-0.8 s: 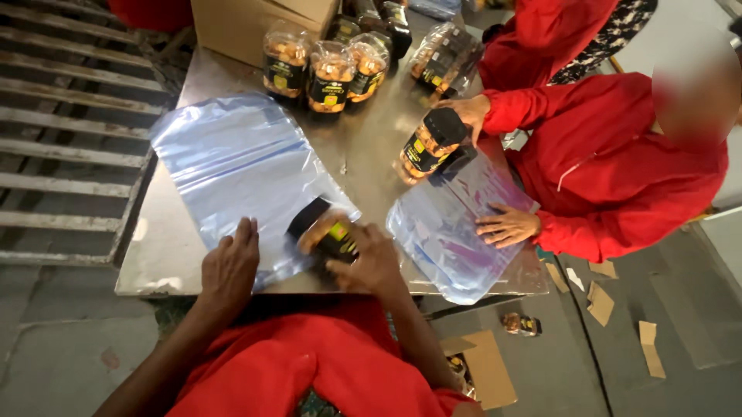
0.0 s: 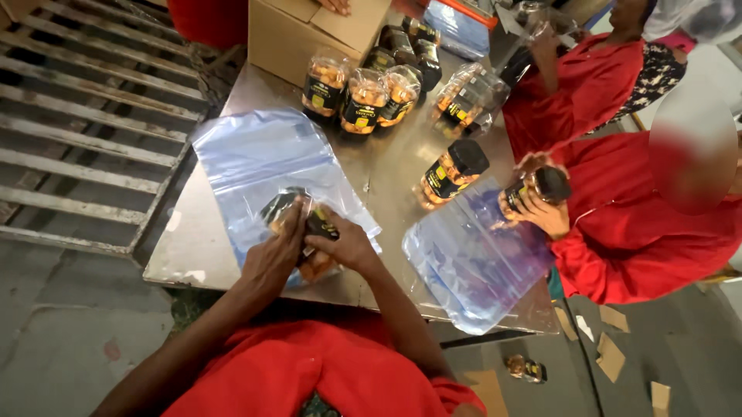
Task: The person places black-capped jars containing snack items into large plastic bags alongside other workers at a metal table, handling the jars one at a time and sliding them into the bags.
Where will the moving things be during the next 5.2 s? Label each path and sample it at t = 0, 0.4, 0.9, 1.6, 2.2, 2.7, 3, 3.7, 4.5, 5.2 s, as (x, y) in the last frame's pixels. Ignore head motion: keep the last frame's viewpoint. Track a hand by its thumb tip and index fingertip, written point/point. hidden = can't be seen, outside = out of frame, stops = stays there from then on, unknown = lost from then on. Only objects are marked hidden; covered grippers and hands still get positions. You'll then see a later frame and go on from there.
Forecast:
black-capped snack jar: (301, 234) (308, 183) (271, 182) (276, 146) (257, 140) (256, 124) stops
black-capped snack jar: (364, 103) (364, 103) (364, 103) (364, 103) (364, 103) (364, 103) (364, 103) (375, 166) (395, 190) (406, 234)
left hand: (287, 246)/(304, 206) (306, 260)/(325, 231) (309, 259)/(331, 228) (344, 318)/(365, 272) (309, 283)/(331, 258) (306, 295)/(325, 261) (317, 318)/(337, 295) (305, 306)/(323, 292) (354, 268)/(341, 225) (401, 277)/(399, 216)
right hand: (312, 237)/(326, 204) (326, 187)/(295, 187) (314, 175)/(265, 189) (275, 157)/(290, 143) (273, 173)/(287, 145) (392, 245)/(397, 238) (374, 146)/(381, 118) (415, 151)/(416, 144) (379, 220)/(434, 197) (399, 267)/(415, 222)

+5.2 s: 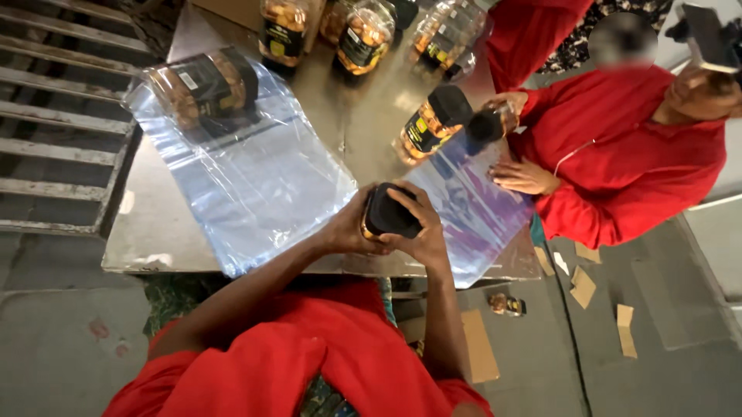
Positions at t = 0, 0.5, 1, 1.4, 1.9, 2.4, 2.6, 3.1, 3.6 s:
right hand: (383, 241)/(397, 191) (388, 240)/(402, 191) (382, 243)/(399, 189) (382, 241)/(393, 191) (373, 223)/(406, 190) (379, 251)/(383, 194) (373, 244)/(390, 191) (373, 241)/(395, 192) (365, 229)/(402, 189)

